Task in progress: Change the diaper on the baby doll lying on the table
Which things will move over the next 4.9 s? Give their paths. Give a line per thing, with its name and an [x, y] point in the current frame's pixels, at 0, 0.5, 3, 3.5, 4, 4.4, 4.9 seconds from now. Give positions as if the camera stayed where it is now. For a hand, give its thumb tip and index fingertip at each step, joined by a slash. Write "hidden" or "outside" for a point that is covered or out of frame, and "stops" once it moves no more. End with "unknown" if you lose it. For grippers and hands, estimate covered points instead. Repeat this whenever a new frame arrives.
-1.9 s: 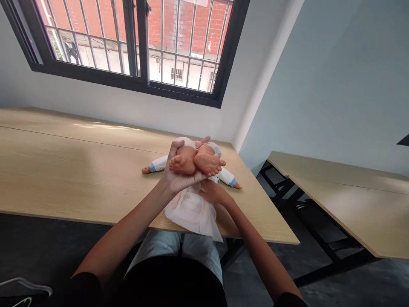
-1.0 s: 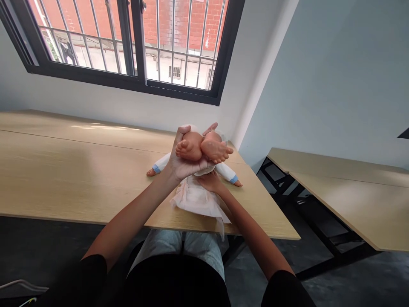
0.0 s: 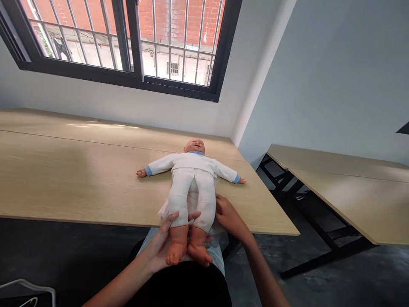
white printed diaper: [192, 201] [192, 201] [181, 183] [183, 212] [193, 183] stops
left hand: [182, 213]/[202, 214] [176, 224]/[179, 231] unknown

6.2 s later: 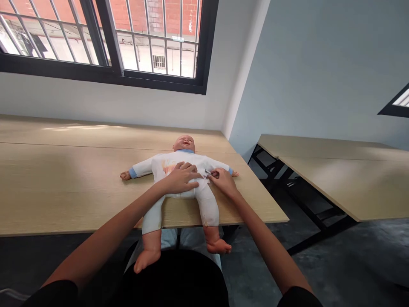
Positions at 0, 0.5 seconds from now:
left hand: [199, 183]/[203, 180] [203, 181]/[204, 167]
right hand: [208, 176]/[210, 176] [215, 167]/[216, 172]

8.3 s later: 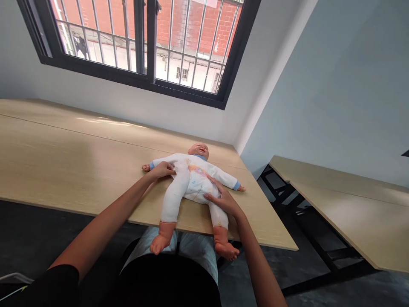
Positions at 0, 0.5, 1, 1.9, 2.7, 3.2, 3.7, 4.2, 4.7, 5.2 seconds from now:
left hand: [179, 175]/[172, 175] [177, 176]/[179, 170] [180, 179]/[177, 176] [175, 185]/[165, 182] unknown

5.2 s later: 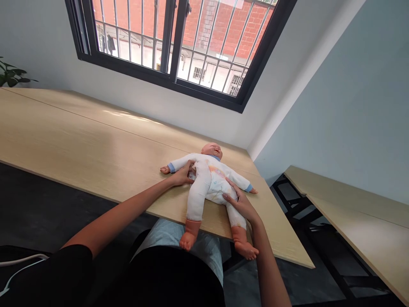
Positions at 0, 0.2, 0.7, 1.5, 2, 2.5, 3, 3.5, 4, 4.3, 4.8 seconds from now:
white printed diaper: [215, 184] [215, 183] [215, 184] [209, 183] [206, 181] [208, 182] stops
left hand: [196, 183]/[198, 167] [197, 183]/[198, 167] [196, 179]/[196, 168] [188, 160]/[185, 166] [196, 161]/[189, 167] [208, 166]/[208, 172] [205, 177]/[212, 174] [206, 179]/[214, 176] [208, 179]/[212, 173] [200, 189]/[197, 187] [199, 192]/[197, 187]
right hand: [224, 195]/[225, 179] [224, 195]/[225, 178] [224, 195]/[224, 179] [205, 183]/[204, 169] [186, 174]/[191, 168] [203, 168]/[208, 152] [232, 160]/[231, 157] [219, 176]/[219, 173] [222, 180]/[217, 169] [224, 192]/[226, 189] [220, 198]/[221, 199]

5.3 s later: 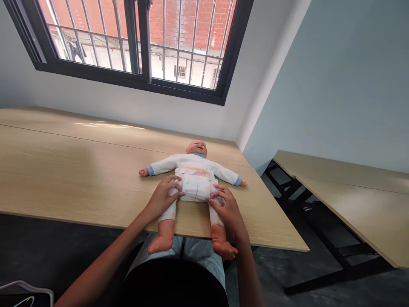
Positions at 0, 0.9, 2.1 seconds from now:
left hand: [185, 193]/[182, 196] [179, 193]/[178, 197] [171, 190]/[171, 186]
right hand: [209, 199]/[210, 201] [211, 200]/[214, 194] [217, 196]/[216, 192]

